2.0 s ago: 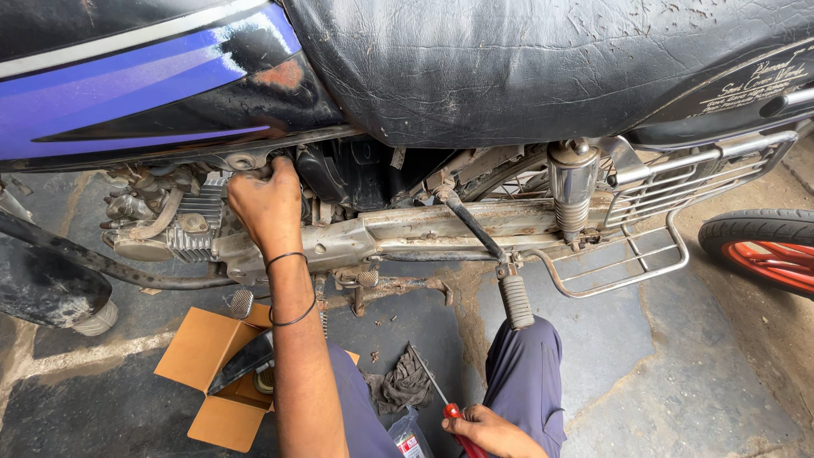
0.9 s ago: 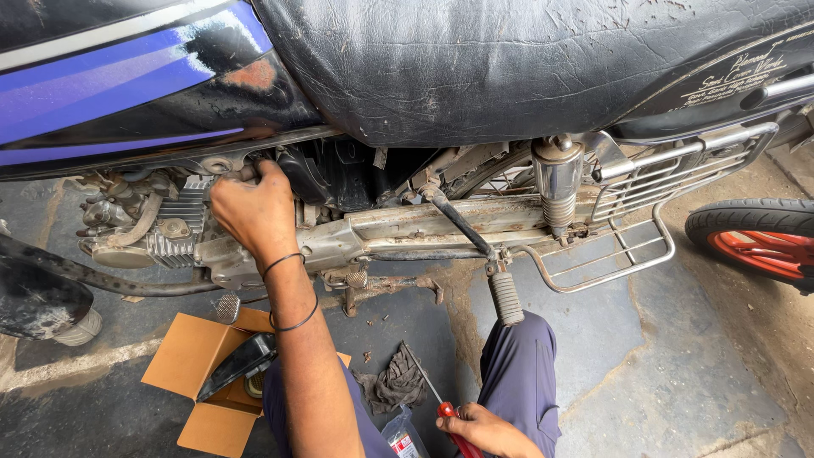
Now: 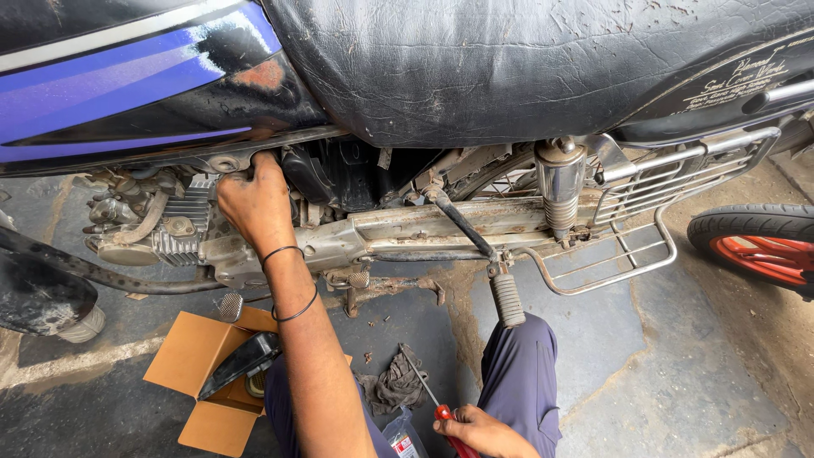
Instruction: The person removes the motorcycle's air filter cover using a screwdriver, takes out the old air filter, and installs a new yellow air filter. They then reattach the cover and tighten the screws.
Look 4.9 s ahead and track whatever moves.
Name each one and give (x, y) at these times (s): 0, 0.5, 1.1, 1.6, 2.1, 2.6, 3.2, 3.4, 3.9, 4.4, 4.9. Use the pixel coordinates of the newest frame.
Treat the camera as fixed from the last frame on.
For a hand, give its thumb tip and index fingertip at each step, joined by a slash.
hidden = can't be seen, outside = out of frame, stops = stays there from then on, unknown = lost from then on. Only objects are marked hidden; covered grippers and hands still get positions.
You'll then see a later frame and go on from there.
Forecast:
red-handled screwdriver: (439, 408) (438, 409) (438, 408) (437, 409) (440, 408) (438, 408) (441, 406) (437, 407) (443, 404) (440, 364) (443, 356)
left hand: (257, 155)/(268, 170) (266, 161)/(272, 181) (260, 162)/(271, 179) (266, 159)/(275, 176) (261, 165)/(261, 167) (275, 178)/(265, 168) (276, 171)/(267, 166) (276, 171)/(267, 171) (280, 177)/(287, 181) (412, 325)/(414, 325) (416, 336)/(415, 326)
right hand: (435, 425)/(456, 429) (433, 425)/(454, 431) (433, 425)/(455, 431) (430, 425)/(453, 431) (433, 424)/(454, 431) (430, 424)/(453, 429) (431, 422)/(456, 427) (427, 419)/(448, 423) (434, 415)/(454, 421) (429, 374)/(450, 390) (426, 367)/(449, 363)

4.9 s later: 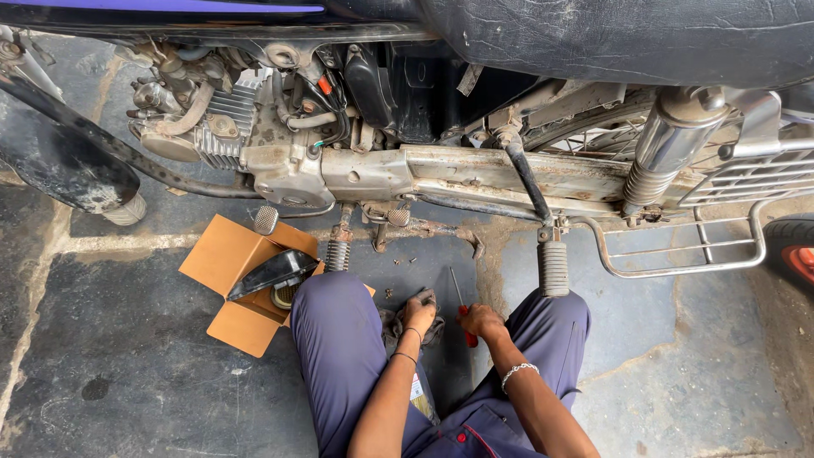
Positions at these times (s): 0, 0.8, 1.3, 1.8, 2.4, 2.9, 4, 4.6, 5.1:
red-handled screwdriver: (462, 307) (471, 309) (466, 306) (425, 306) stops
grey cloth rag: (413, 323) (422, 314) (419, 327) (449, 267) (446, 145) (466, 198) (455, 183) (427, 164) (326, 105)
left hand: (439, 282)/(439, 272) (434, 321)/(415, 301) (454, 297)/(429, 297) (397, 264)/(410, 246) (424, 260)/(427, 248) (430, 262)/(432, 251) (445, 284)/(441, 273) (442, 269)/(442, 256) (405, 159)/(397, 143)
right hand: (443, 313)/(465, 314) (454, 320)/(471, 318) (432, 299)/(443, 301) (500, 277)/(483, 248) (446, 127)/(458, 85) (518, 156)/(506, 131) (488, 108)/(494, 114) (447, 147)/(448, 130) (408, 92)/(414, 69)

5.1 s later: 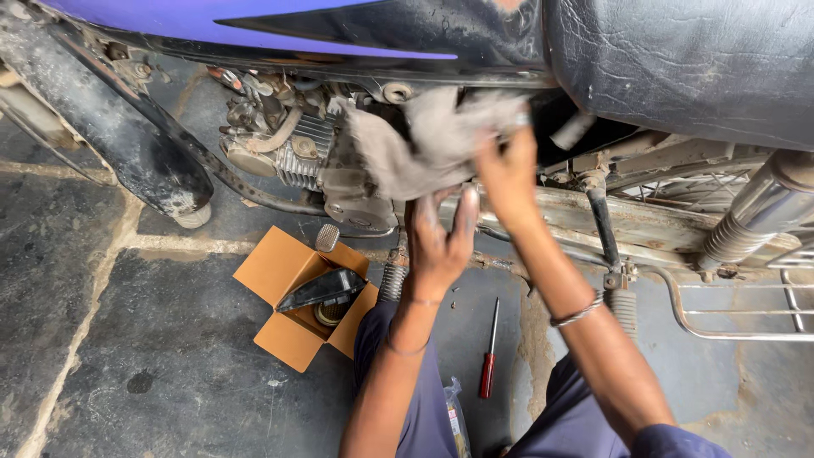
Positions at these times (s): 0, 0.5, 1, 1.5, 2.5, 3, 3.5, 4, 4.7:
grey cloth rag: (426, 140) (425, 179) (454, 281) (459, 242) (447, 262) (440, 277) (429, 280) (444, 291) (471, 320)
left hand: (473, 192)/(465, 176) (412, 196)/(452, 174) (412, 255)/(435, 224) (416, 279)/(451, 243) (423, 269)/(409, 245) (426, 308)/(433, 274) (433, 299)/(398, 276) (408, 343)/(434, 306) (415, 293)/(478, 288)
right hand: (480, 127)/(487, 106) (474, 250)/(438, 212) (535, 223)/(465, 169) (397, 366)/(351, 291) (447, 320)/(388, 262) (396, 445)/(339, 369) (423, 411)/(366, 334) outside/(357, 398) (495, 328)/(475, 276)

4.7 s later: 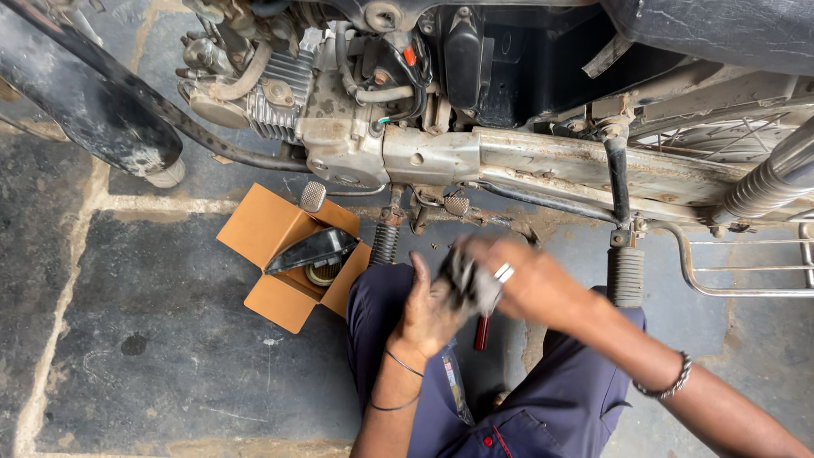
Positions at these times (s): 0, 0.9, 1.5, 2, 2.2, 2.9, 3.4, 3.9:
grey cloth rag: (468, 280) (503, 117) (516, 59) (505, 45) (542, 59) (510, 75) (528, 112) (541, 139)
left hand: (410, 253)/(475, 246) (395, 240)/(432, 236) (363, 237)/(422, 235) (354, 239)/(417, 234) (349, 240)/(407, 234) (358, 242)/(402, 237) (378, 239)/(414, 237) (369, 245)/(397, 235)
right hand: (492, 287)/(473, 234) (532, 71)/(527, 41) (537, 36)/(570, 30) (502, 67)/(498, 72) (552, 114)/(544, 114) (515, 138)/(523, 101) (529, 118)/(577, 83) (541, 165)/(549, 158)

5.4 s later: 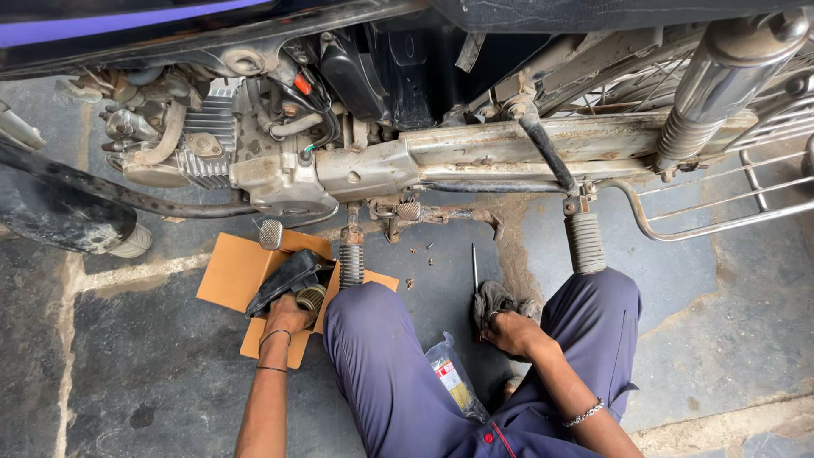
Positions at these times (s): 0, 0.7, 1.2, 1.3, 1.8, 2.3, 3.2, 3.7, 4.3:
grey cloth rag: (499, 308) (497, 309) (496, 345) stops
perforated brass-colored filter cylinder: (309, 302) (272, 309) (477, 314) (480, 334) (442, 291) (420, 291) (411, 294) (402, 288) (383, 299)
yellow air filter: (460, 396) (460, 396) (460, 396) (460, 396) (457, 395) (465, 346) (465, 278) (456, 274) (447, 271)
clear plastic bag with red and white label: (449, 375) (449, 375) (449, 375) (449, 375) (450, 385) (474, 325) (508, 284) (605, 246) (499, 306)
clear plastic filter wrapper: hidden hidden hidden hidden hidden hidden (478, 277) (476, 261) (459, 264)
left hand: (319, 314)/(300, 302) (209, 308)/(216, 292) (413, 337)/(435, 304) (419, 336)/(445, 287) (405, 276)/(423, 260) (375, 277)/(425, 252) (368, 280)/(412, 254) (355, 279)/(402, 247) (333, 296)/(377, 256)
right hand: (479, 334)/(489, 327) (474, 325)/(484, 325) (531, 310)/(507, 263) (518, 317)/(495, 259) (426, 379)/(438, 342) (471, 348)/(488, 326) (529, 323)/(553, 289) (683, 262)/(707, 246) (525, 295)/(508, 286)

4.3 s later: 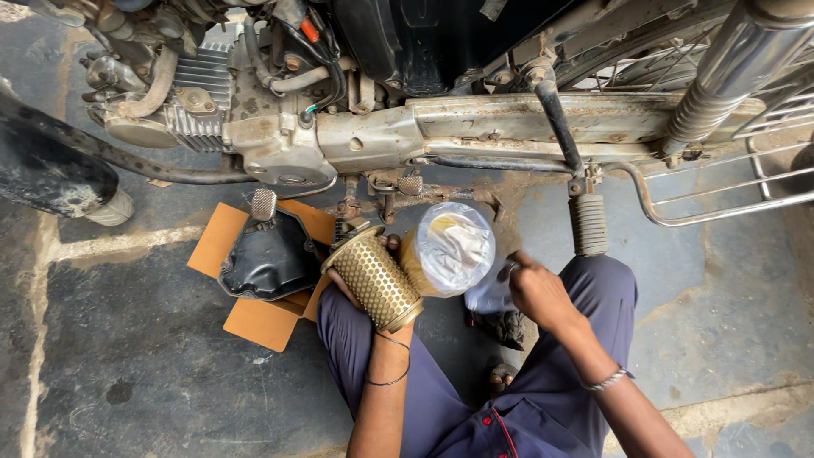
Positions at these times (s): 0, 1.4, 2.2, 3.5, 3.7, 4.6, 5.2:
perforated brass-colored filter cylinder: (375, 280) (406, 298) (395, 280) (407, 281) (410, 281) (397, 277) (397, 278)
yellow air filter: (443, 253) (483, 247) (468, 251) (468, 253) (470, 252) (459, 235) (453, 240)
clear plastic bag with red and white label: (493, 290) (542, 222) stops
clear plastic filter wrapper: (454, 247) (493, 253) (484, 276) (481, 263) (485, 260) (480, 235) (500, 241)
left hand: (325, 274)/(372, 235) (370, 269)/(410, 253) (365, 264)/(402, 242) (380, 260)/(418, 240) (377, 263)/(416, 243) (370, 260)/(409, 236) (364, 262)/(401, 233)
right hand: (518, 281)/(502, 272) (506, 307)/(505, 264) (468, 330)/(468, 325) (553, 280)/(530, 264) (532, 306)/(486, 287) (541, 291)/(545, 253) (509, 289)/(507, 274)

